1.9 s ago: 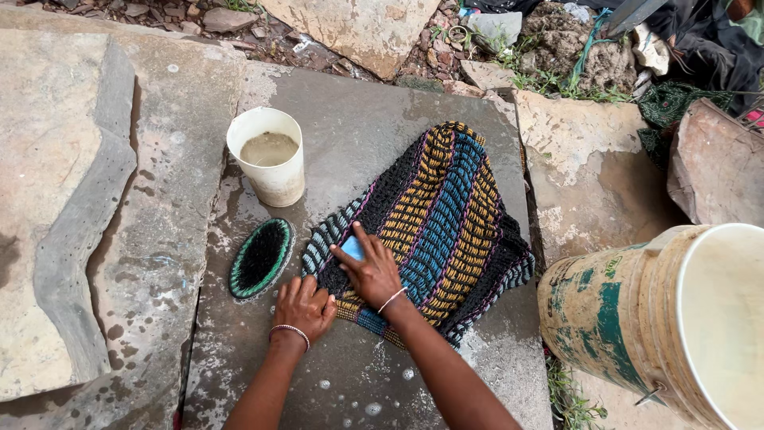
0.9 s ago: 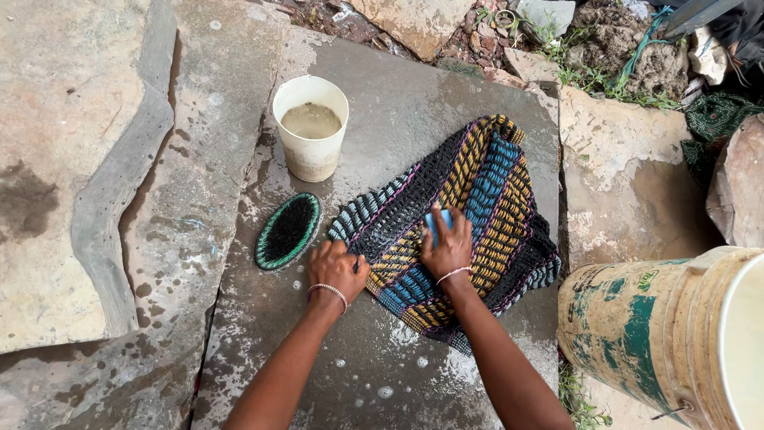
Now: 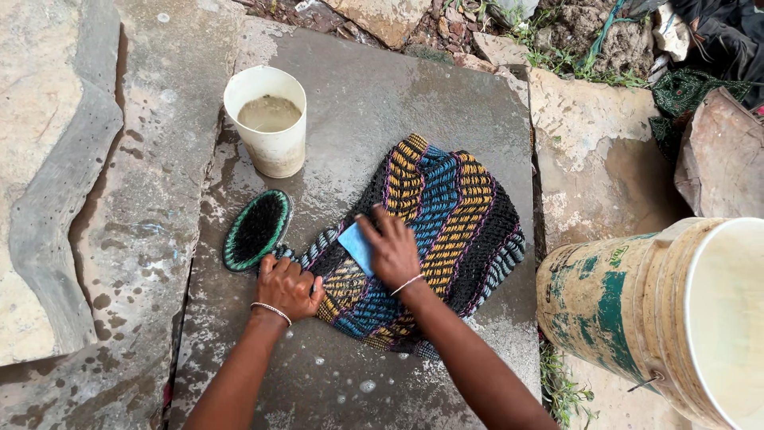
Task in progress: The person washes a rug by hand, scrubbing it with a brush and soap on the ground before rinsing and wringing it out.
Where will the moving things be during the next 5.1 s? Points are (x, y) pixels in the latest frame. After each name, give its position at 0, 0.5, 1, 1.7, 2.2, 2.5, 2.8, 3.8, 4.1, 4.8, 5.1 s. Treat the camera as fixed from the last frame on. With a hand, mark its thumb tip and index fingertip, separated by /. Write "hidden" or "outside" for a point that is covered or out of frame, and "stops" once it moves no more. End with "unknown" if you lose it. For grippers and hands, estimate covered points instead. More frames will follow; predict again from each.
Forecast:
blue soap bar: (357, 246) (355, 241) (419, 211) (133, 256) stops
oval scrub brush: (257, 231) (257, 231) (257, 231) (252, 241) (264, 225) (265, 224) (404, 206) (489, 206) (349, 267) (425, 213) (470, 214)
left hand: (319, 277)/(303, 282) (319, 276)/(305, 279) (321, 276)/(307, 279) (328, 269)/(317, 265) (328, 274)/(318, 264) (327, 281)/(319, 267) (324, 273)/(310, 276) (320, 274)/(307, 276) (320, 274)/(307, 277) (319, 275)/(306, 278) (321, 265)/(311, 258)
right hand: (381, 238)/(362, 215) (341, 256)/(336, 228) (405, 219)/(421, 194) (242, 224)/(251, 201) (234, 235)/(284, 165) (249, 197)/(282, 178) (386, 211)/(402, 186) (473, 222)/(497, 189) (364, 286)/(367, 239) (415, 238)/(429, 193) (452, 234)/(479, 201)

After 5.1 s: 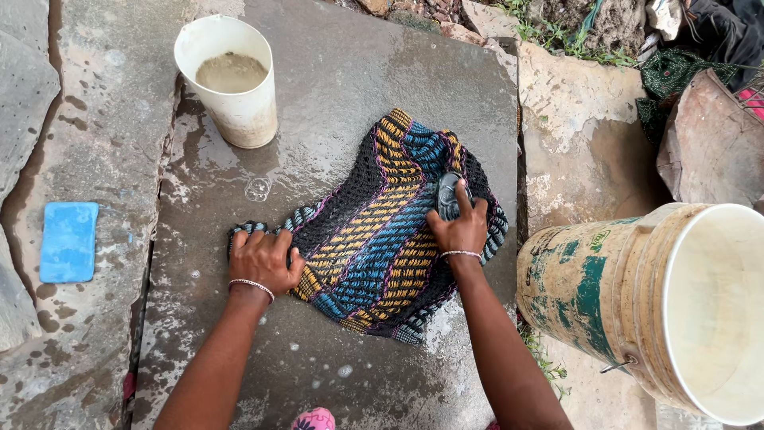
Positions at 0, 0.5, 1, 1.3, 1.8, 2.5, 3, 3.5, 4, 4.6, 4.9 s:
striped woven rug: (388, 229) (404, 227) (390, 227) (390, 229) (384, 216) (381, 216) (383, 223) (386, 221) (391, 218) (393, 218) (401, 213)
oval scrub brush: (452, 197) (477, 237) (473, 235) (471, 237) (471, 234) (449, 213) (466, 169) (483, 168) (446, 158) (493, 176) (355, 221)
left hand: (294, 249)/(284, 241) (381, 193)/(369, 179) (327, 214)/(314, 173) (347, 158)/(342, 138) (323, 233)/(309, 228) (322, 255)/(307, 241) stops
right hand: (433, 217)/(462, 183) (454, 247)/(494, 219) (451, 245)/(490, 218) (448, 246)/(489, 218) (448, 244)/(489, 218) (421, 232)/(459, 202) (446, 191)/(468, 158) (459, 182)/(482, 159) (429, 182)/(449, 151) (475, 187)/(499, 161) (364, 249)/(367, 205)

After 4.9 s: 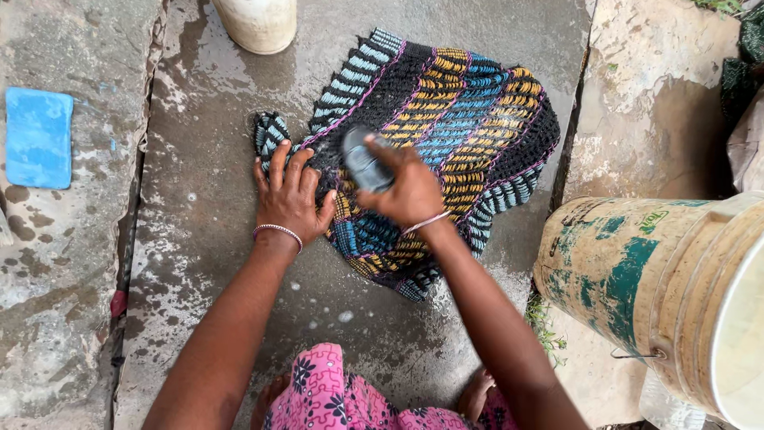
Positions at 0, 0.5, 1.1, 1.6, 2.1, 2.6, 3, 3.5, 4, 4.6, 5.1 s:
striped woven rug: (420, 158) (420, 157) (417, 160) (418, 157) (416, 160) (417, 173) (412, 142) (403, 136) (409, 141) (416, 144) (429, 137)
oval scrub brush: (366, 160) (347, 160) (342, 142) (354, 174) (378, 182) (497, 138) (595, 58) (364, 145) (298, 188) (312, 187) (335, 186)
left hand: (331, 194)/(311, 177) (331, 194)/(311, 183) (329, 196)/(310, 181) (332, 191)/(311, 178) (334, 190)/(313, 177) (343, 153)/(329, 129) (352, 100)/(339, 58) (311, 218)/(279, 211) (294, 216)/(271, 161) (295, 207)/(272, 155) (281, 211)/(273, 190)
right hand: (372, 194)/(383, 143) (359, 188)/(369, 116) (358, 180)/(357, 113) (360, 219)/(361, 152) (382, 217)/(387, 154) (483, 156)/(536, 124) (550, 80)/(602, 60) (390, 148)/(389, 152) (310, 214)/(313, 152) (317, 217)/(321, 159) (345, 229)/(338, 165)

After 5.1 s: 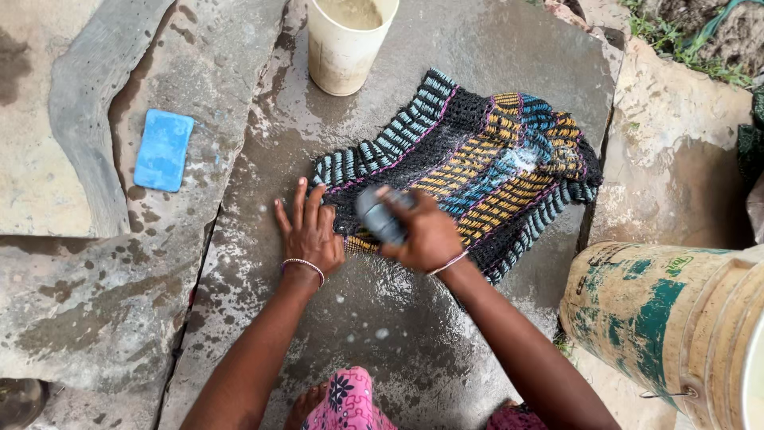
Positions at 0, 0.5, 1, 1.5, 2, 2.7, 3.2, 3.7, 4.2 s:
striped woven rug: (468, 179) (461, 185) (454, 194) (453, 203) (468, 191) (460, 198) (463, 193) (464, 192) (463, 185)
oval scrub brush: (383, 215) (417, 169) (489, 140) (510, 160) (345, 214) (399, 170) (394, 180) (374, 200) (355, 207)
left hand: (331, 234)/(326, 215) (326, 227)/(322, 203) (326, 231)/(322, 203) (328, 228)/(313, 184) (332, 230)/(310, 183) (323, 234)/(315, 184) stops
right hand: (388, 254)/(388, 197) (411, 203)/(423, 143) (477, 165)/(506, 123) (485, 180)/(522, 147) (348, 251)/(353, 186) (399, 204)/(407, 153) (396, 218)/(402, 165) (382, 233)/(382, 182) (369, 234)/(368, 179)

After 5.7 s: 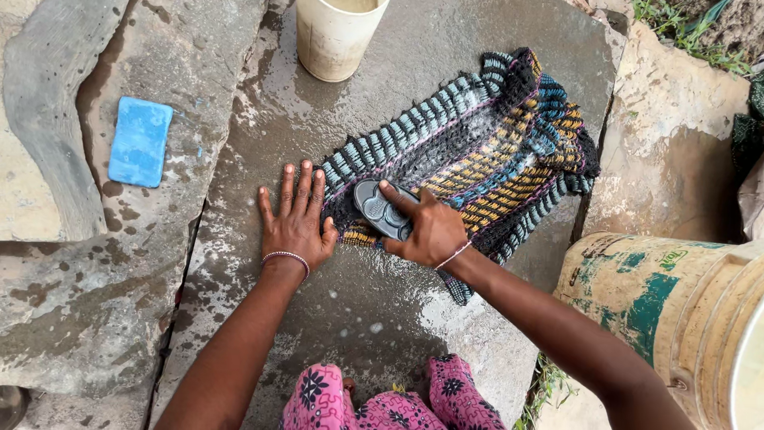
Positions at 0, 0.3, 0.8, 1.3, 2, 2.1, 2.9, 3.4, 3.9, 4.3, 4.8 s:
striped woven rug: (463, 170) (458, 178) (461, 179) (454, 160) (442, 166) (440, 166) (447, 165) (443, 146) (443, 148) (436, 146) (433, 145)
oval scrub brush: (383, 209) (508, 119) (536, 130) (389, 209) (457, 190) (549, 156) (551, 155) (541, 153) (587, 165) (484, 195) (459, 215)
left hand: (326, 221)/(318, 171) (327, 224)/(321, 173) (351, 225)/(357, 176) (347, 221)/(341, 214) (340, 226)/(340, 216) (339, 228)/(341, 214) (395, 230)/(405, 190) (407, 223)/(397, 164) (394, 232)/(377, 162) (387, 238)/(372, 163) (385, 236)/(370, 160)
right hand: (404, 231)/(404, 178) (491, 148)/(520, 97) (515, 159)/(547, 110) (399, 230)/(418, 170) (459, 223)/(471, 166) (524, 183)/(556, 135) (528, 181)/(575, 140) (519, 169)/(575, 133) (561, 179)/(594, 154) (472, 222)/(488, 188) (450, 246)/(468, 201)

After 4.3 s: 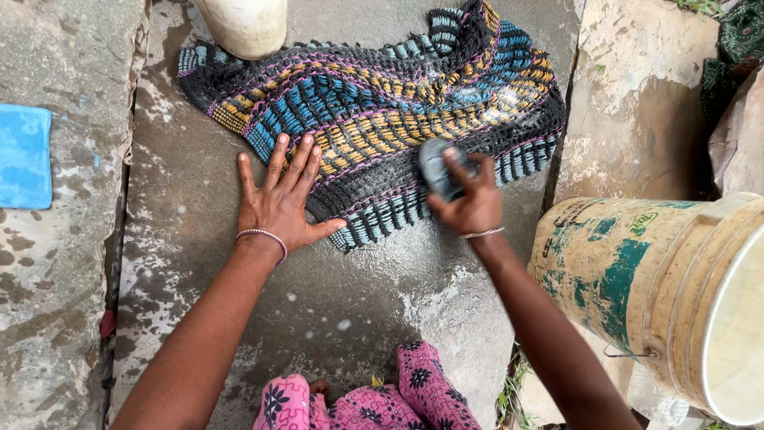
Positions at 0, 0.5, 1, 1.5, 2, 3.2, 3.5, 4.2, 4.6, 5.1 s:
striped woven rug: (384, 122) (381, 121) (389, 119) (386, 116) (392, 107) (360, 140) (360, 143) (360, 140) stops
oval scrub brush: (444, 170) (419, 193) (372, 208) (348, 207) (517, 151) (455, 130) (426, 145) (369, 200) (487, 78) (516, 152)
left hand: (343, 227)/(316, 147) (340, 226)/(313, 144) (342, 224)/(317, 144) (331, 226)/(314, 142) (388, 145)/(392, 98) (283, 209)/(262, 221) (282, 212)/(263, 222) (282, 207)/(263, 220) (294, 192)/(284, 187) (318, 196)/(299, 190)
right hand: (434, 199)/(447, 162) (414, 227)/(427, 177) (380, 233)/(387, 188) (361, 226)/(368, 171) (496, 177)/(526, 144) (445, 155)/(468, 113) (417, 172)/(441, 127) (381, 233)/(377, 179) (475, 111)/(505, 71) (487, 179)/(526, 149)

